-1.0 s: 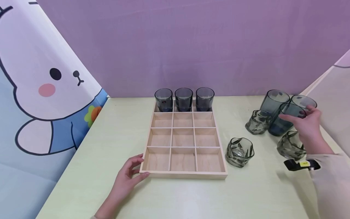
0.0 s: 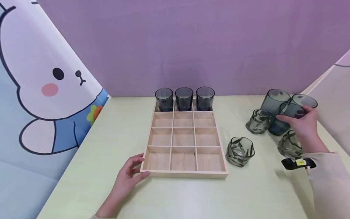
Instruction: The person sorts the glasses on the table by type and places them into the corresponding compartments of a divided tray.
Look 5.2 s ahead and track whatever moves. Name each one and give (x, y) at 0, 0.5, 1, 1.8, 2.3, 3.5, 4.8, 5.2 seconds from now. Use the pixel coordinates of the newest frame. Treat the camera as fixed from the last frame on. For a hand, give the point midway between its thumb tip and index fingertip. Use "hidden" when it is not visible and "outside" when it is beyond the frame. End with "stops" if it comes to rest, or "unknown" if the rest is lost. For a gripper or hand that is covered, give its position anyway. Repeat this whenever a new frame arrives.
tall blue-gray glass: (286, 119) (292, 114) (293, 108) (268, 103) (244, 107) (188, 114) (163, 110) (163, 113)
right hand: (291, 110) (295, 105) (297, 98) (269, 92) (244, 98) (187, 107) (161, 103) (160, 107)

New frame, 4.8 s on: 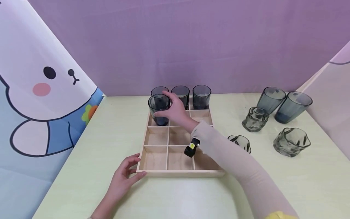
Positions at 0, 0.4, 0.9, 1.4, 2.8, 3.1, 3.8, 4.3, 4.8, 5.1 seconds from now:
right hand: (157, 102) (156, 106) (156, 108) (158, 107) (206, 99) (225, 94) (264, 85) (290, 85) (303, 91) (304, 95)

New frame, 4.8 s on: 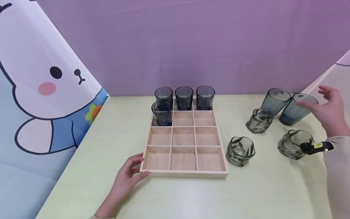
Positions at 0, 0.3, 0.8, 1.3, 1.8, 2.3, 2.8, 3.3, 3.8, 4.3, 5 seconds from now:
tall blue-gray glass: (298, 109) (298, 109) (298, 108) (298, 110) (307, 106) (303, 98) (279, 96) (249, 102) (225, 109) (208, 111) (189, 109)
right hand: (309, 92) (310, 96) (298, 101) (299, 104) (309, 98) (306, 90) (282, 90) (250, 95) (225, 101) (208, 105) (189, 102)

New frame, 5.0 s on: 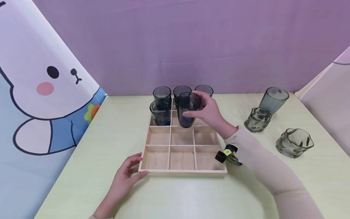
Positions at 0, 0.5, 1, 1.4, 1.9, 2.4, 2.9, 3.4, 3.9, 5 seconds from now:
right hand: (188, 102) (184, 102) (182, 107) (182, 108) (182, 108) (190, 106) (205, 106) (229, 97) (250, 91) (278, 89)

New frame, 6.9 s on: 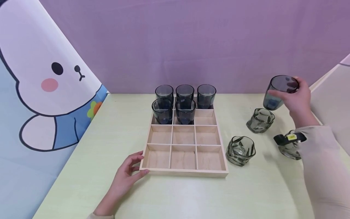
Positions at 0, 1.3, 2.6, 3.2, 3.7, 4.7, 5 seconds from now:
tall blue-gray glass: (281, 92) (250, 97) (225, 105) (216, 104) (211, 108) (209, 111) (209, 111)
right hand: (278, 83) (248, 91) (222, 100) (215, 97) (209, 102) (208, 106) (210, 105)

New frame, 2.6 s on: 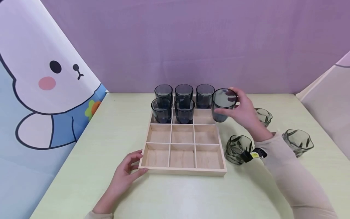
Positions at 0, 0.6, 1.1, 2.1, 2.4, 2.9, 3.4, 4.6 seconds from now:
tall blue-gray glass: (224, 105) (215, 104) (210, 107) (208, 111) stops
right hand: (221, 100) (214, 97) (208, 101) (207, 106) (209, 105) (220, 103) (231, 116) (239, 147)

